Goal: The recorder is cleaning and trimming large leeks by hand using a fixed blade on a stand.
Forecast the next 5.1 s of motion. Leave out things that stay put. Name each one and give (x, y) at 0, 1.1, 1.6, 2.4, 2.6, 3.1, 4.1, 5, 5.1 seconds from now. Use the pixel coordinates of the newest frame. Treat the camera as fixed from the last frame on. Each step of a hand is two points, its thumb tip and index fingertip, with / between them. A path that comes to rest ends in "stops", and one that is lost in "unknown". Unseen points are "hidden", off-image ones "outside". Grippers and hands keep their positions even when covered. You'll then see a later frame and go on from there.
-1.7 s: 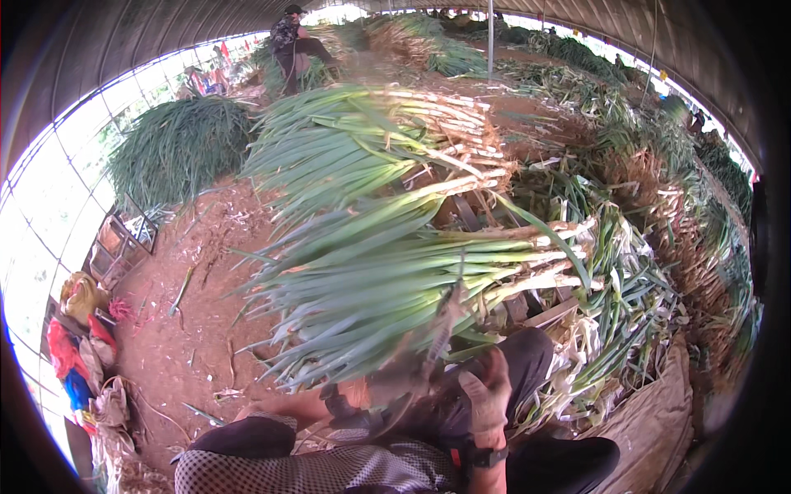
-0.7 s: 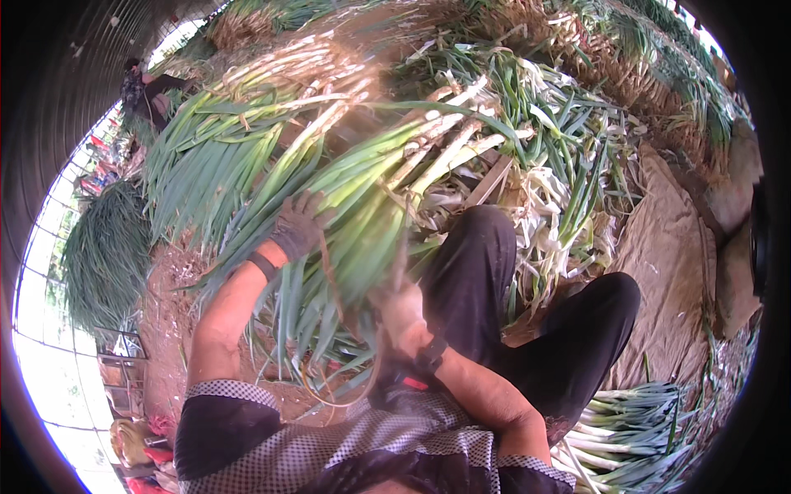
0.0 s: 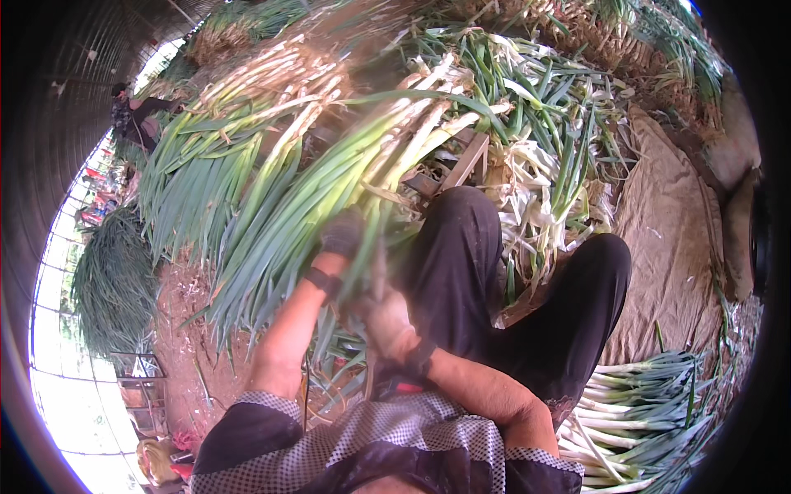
metal air gun with hose: (377, 279) (377, 275) (393, 273) (407, 257) (411, 229) (417, 219) (381, 292) (389, 276) (389, 270)
large thick leek: (393, 179) (398, 182) (387, 224) (404, 231) (396, 231) (397, 229) hidden (376, 258) (374, 256)
left hand: (363, 222)/(352, 215) (370, 230)/(364, 209) (384, 271)/(373, 242) (388, 282)/(381, 260) (381, 279)/(386, 258) (382, 287)/(384, 261) (385, 248)/(379, 247) (360, 308)/(360, 287) (360, 310)/(360, 297)
right hand: (353, 303)/(357, 293) (350, 295)/(355, 296) (367, 284)/(370, 282) (382, 262)/(384, 263) (390, 231)/(390, 240) (391, 226)/(387, 232) (354, 310)/(363, 307) (364, 289)/(371, 291) (365, 280)/(369, 282)

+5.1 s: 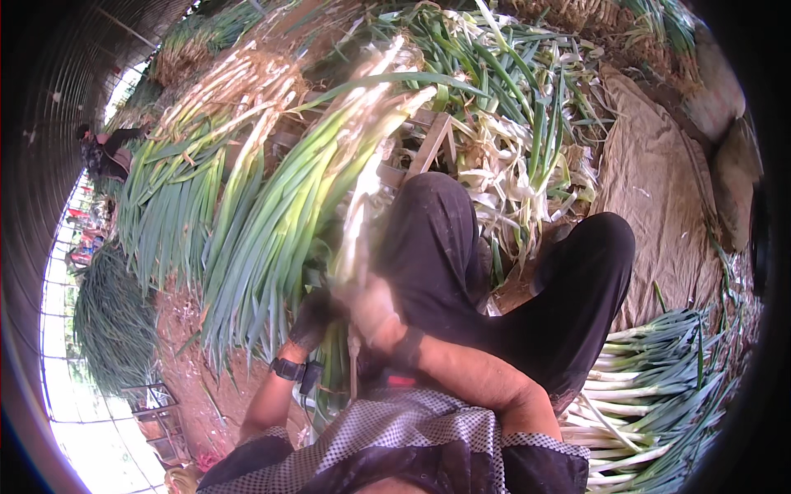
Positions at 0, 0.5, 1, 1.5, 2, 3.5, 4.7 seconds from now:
metal air gun with hose: (360, 272) (357, 261) (354, 282) (378, 276) (360, 243) (353, 249) (357, 231)
large thick leek: (346, 257) (341, 267) (327, 274) (366, 209) (372, 198) stops
large long leek: hidden hidden hidden hidden hidden (327, 142) (335, 160)
left hand: (341, 314)/(340, 300) (332, 322)/(341, 308) (318, 321)/(330, 304) (366, 237)/(360, 215) (330, 186)/(297, 157) (334, 178)/(323, 177) (335, 97)/(340, 80)
right hand: (336, 286)/(341, 287) (333, 275)/(338, 277) (329, 309)/(338, 302) (348, 293)/(355, 288) (333, 261)/(340, 260) (329, 272)/(339, 269) (339, 253)/(340, 251)

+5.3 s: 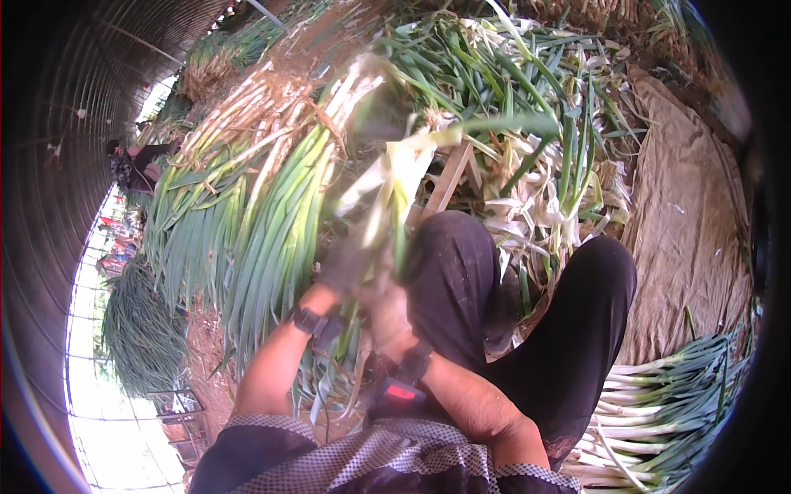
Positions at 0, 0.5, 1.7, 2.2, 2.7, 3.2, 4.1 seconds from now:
metal air gun with hose: (382, 274) (390, 260) (387, 199) (390, 164) (384, 148) (371, 200) (423, 218)
large thick leek: (400, 228) (400, 228) (400, 228) (400, 228) (400, 228) (400, 228) (396, 249)
large long leek: (372, 235) (373, 230) (354, 201) (350, 193) (344, 193) (343, 192) (381, 247)
left hand: (387, 253)/(375, 248) (372, 251)/(363, 242) (376, 213)/(382, 219) (364, 213)/(371, 224) (351, 217)/(365, 226) (358, 215)/(359, 210) (378, 284)/(373, 265)
right hand: (361, 287)/(364, 283) (365, 276)/(366, 266) (369, 221)/(376, 226) (368, 181)/(374, 184) (368, 165)/(371, 171) (344, 217)/(354, 219) (394, 242)/(391, 242)

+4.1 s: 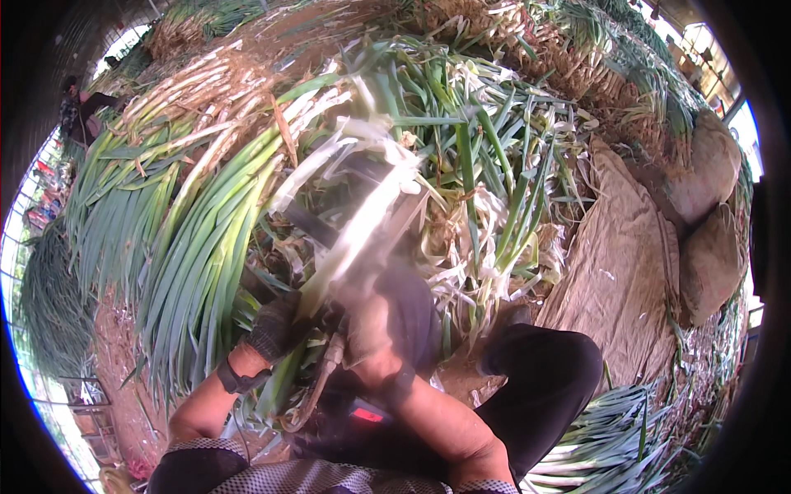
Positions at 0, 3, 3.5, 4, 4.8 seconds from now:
large thick leek: (324, 282) (307, 366) (306, 366) (301, 368) (290, 380)
large long leek: (314, 284) (339, 352) (336, 354) (339, 350) (334, 365)
left hand: (304, 320)/(301, 299) (317, 382)/(308, 362) (318, 385)/(310, 362) (319, 380)/(311, 361) (310, 390)/(309, 365)
right hand: (335, 289)/(329, 286) (475, 159)/(474, 145) (492, 155)/(495, 158) (406, 221)/(418, 216) (409, 337)/(371, 303)

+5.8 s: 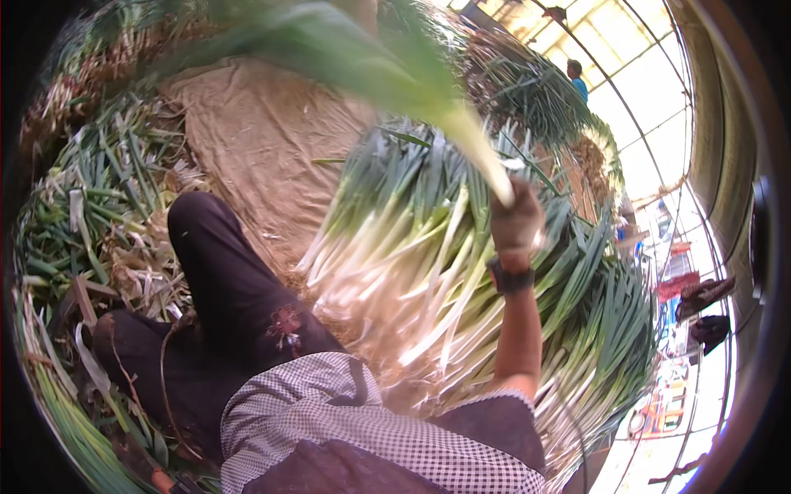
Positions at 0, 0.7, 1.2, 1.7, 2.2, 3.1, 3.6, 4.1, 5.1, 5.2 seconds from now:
metal air gun with hose: hidden hidden hidden (193, 319) (181, 329) (177, 331) (106, 391) (124, 426) (130, 419) (134, 421)
loose leek leaves with white sheath: (117, 391) (117, 391) (117, 391) (133, 399) outside (31, 278) (19, 279) stops
left hand: (123, 431)/(111, 431) (157, 435)/(141, 436) (200, 460)/(177, 468) (177, 433)/(142, 428) outside unknown
right hand: (495, 187)/(504, 185) (466, 264)/(478, 252) (204, 317)/(188, 304) (197, 328)/(199, 322) (188, 325)/(187, 320) (180, 326)/(180, 323) (147, 417)/(140, 417) (142, 449)/(136, 443) (147, 442)/(143, 437) (152, 444)/(150, 439)

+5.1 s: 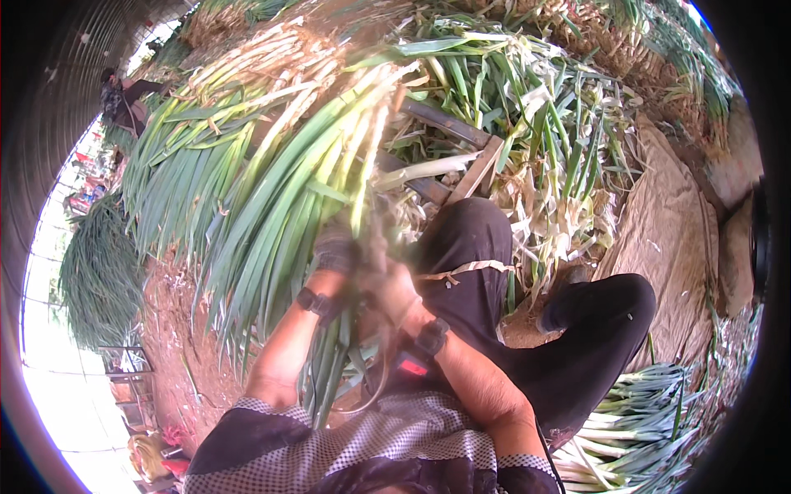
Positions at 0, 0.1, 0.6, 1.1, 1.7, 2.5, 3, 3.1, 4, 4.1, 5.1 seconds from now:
metal air gun with hose: (377, 249) (377, 255) (372, 255) (374, 253) (368, 202) (369, 204) (423, 232) (414, 248) (408, 272) (413, 264) (390, 247)
slender leek: (360, 207) (358, 210) (353, 232) (349, 241) (344, 266) (325, 277) (392, 231) (397, 225) (397, 226) (403, 246) (428, 246)
green leek with pale stalk: hidden hidden hidden hidden hidden hidden hidden hidden (345, 184) (345, 184) (382, 203)
left hand: (358, 236)/(345, 212) (361, 231)/(346, 208) (356, 275)/(341, 249) (357, 290)/(338, 264) (351, 312)/(337, 289) (323, 317)/(330, 302) (377, 276)/(384, 254) (393, 242)/(393, 222) (399, 243)/(394, 222) (400, 265)/(397, 246) (371, 246)/(359, 228)
right hand: (360, 277)/(360, 266) (358, 283)/(360, 273) (352, 285)/(356, 277) (352, 281)/(358, 274) (342, 225)/(349, 220) (346, 223)/(357, 212) (392, 244)/(402, 231) (380, 267)/(394, 254) (370, 290)/(375, 282) (375, 286)/(380, 276) (360, 267)/(365, 261)

